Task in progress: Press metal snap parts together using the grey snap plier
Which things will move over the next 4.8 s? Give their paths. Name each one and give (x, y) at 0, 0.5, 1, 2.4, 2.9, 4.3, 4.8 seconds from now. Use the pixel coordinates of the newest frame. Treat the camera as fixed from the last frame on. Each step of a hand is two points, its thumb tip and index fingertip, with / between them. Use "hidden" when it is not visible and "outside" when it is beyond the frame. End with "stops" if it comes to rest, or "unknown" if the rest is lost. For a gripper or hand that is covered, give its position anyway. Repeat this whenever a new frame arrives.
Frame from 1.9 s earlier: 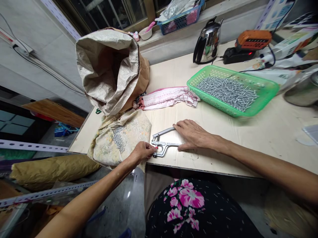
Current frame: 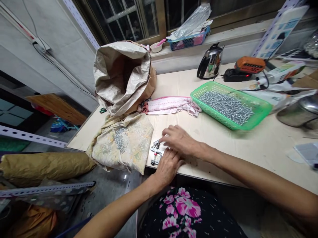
grey metal snap plier: (159, 151) (167, 145) (166, 155) (163, 155) (164, 154) (176, 144) (161, 149)
left hand: (180, 162)/(181, 156) (176, 165)/(184, 156) (124, 135)/(126, 138) (156, 158)/(153, 161) (156, 159)/(154, 162) (178, 147)/(175, 147) (186, 164)/(187, 157)
right hand: (165, 142)/(163, 142) (148, 155)/(149, 159) unknown

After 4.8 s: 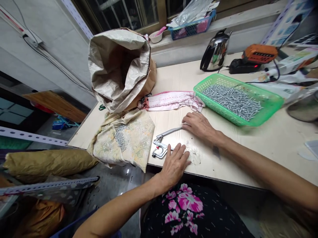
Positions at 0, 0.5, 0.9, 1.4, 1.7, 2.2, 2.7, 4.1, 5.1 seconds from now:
left hand: (189, 161)/(191, 154) (187, 166)/(187, 161) (130, 131)/(131, 133) (128, 128)/(129, 131) (147, 143)/(147, 145) (157, 152)/(155, 153) (163, 152)/(156, 154) (162, 164)/(166, 164) (161, 152)/(157, 155)
right hand: (180, 125)/(181, 125) (149, 148)/(150, 150) (206, 94)/(205, 96) (169, 152)/(172, 151) (170, 149)/(173, 153) (176, 149)/(175, 154) (174, 149)/(175, 151) (180, 130)/(177, 133) (176, 147)/(177, 152)

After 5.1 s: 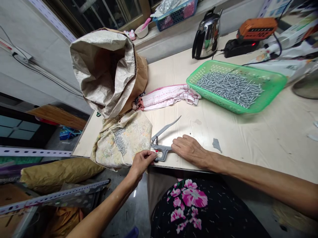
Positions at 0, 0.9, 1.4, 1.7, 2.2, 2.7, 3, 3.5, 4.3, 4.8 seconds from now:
grey metal snap plier: (165, 149) (166, 150) (167, 146) (175, 144) (163, 140) stops
left hand: (160, 154)/(156, 156) (162, 157)/(157, 160) (170, 153)/(169, 139) (176, 151)/(177, 138) (179, 151)/(181, 142) (172, 149)/(172, 146) (153, 138)/(152, 140) (158, 113)/(158, 115) (122, 134)/(125, 135) (123, 131)/(124, 133)
right hand: (174, 147)/(176, 151) (180, 153)/(171, 129) (179, 148)/(173, 136) (182, 149)/(179, 141) (182, 141)/(182, 134) (180, 121)/(181, 124) (181, 122)/(181, 124) (181, 122)/(180, 124) (183, 124)/(182, 126) (232, 125)/(222, 124)

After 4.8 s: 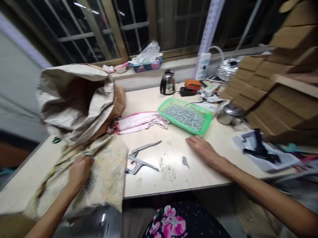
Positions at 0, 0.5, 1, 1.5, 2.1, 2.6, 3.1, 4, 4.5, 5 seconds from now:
grey metal snap plier: (139, 162) (139, 162) (141, 162) (145, 165) (149, 168) (149, 169) (148, 168) (156, 164) (142, 169) (145, 167)
left hand: (94, 160)/(95, 162) (93, 162)/(95, 164) (129, 165)/(130, 166) (135, 169)/(135, 172) (142, 176)/(139, 181) (144, 177)/(139, 182) (143, 177)/(139, 184) (156, 167)/(154, 167) (164, 178)/(163, 173) (160, 184)/(164, 180)
right hand: (195, 144)/(188, 143) (197, 124)/(194, 114) (150, 166)/(152, 165) (160, 163)/(159, 168) (159, 165)/(160, 168) (162, 173)/(151, 148) (159, 167)/(157, 153) (159, 164)/(161, 165) (158, 151)/(159, 152) (136, 177)/(138, 182)

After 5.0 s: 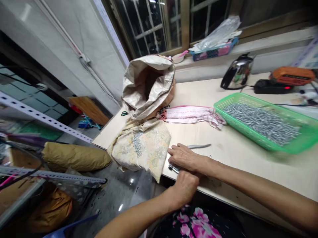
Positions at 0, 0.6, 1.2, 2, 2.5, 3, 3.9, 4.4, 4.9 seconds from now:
grey metal snap plier: (183, 156) (181, 161) (182, 160) (185, 159) (185, 161) (185, 162) (192, 158) (182, 155) (182, 158)
left hand: (195, 178)/(200, 177) (147, 132)/(147, 135) (149, 132)/(150, 134) (175, 161)/(172, 163) (176, 167)/(172, 168) (176, 167)/(173, 169) (190, 166)/(191, 158) (196, 171)/(199, 162) (188, 172)/(187, 166)
right hand: (174, 160)/(175, 165) (228, 113)/(232, 106) (192, 165)/(192, 168) (194, 161)/(195, 168) (193, 163)/(194, 167) (196, 174)/(192, 146) (198, 168)/(198, 159) (198, 161)/(196, 151) (194, 156)/(194, 155)

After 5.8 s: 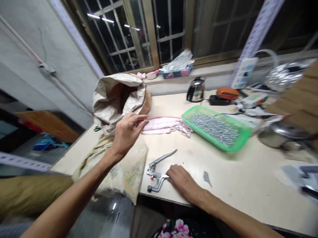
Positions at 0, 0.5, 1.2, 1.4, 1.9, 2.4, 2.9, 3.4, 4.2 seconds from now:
grey metal snap plier: (160, 176) (161, 177) (160, 177) (161, 176) (161, 178) (161, 179) (162, 179) (162, 179) (168, 174)
left hand: (147, 121)/(147, 117) (119, 150)/(120, 152) (143, 168)/(144, 169) (151, 179)/(150, 181) (154, 182)/(152, 184) (155, 185)/(148, 191) (156, 185)/(149, 193) (155, 185)/(150, 192) (169, 184)/(171, 165)
right hand: (170, 177)/(170, 179) (169, 178)/(168, 180) (170, 176)/(171, 182) (170, 174)/(172, 180) (171, 174)/(171, 181) (170, 175)/(171, 181) (171, 176)/(171, 182) (172, 186)/(167, 157) (176, 185)/(173, 167)

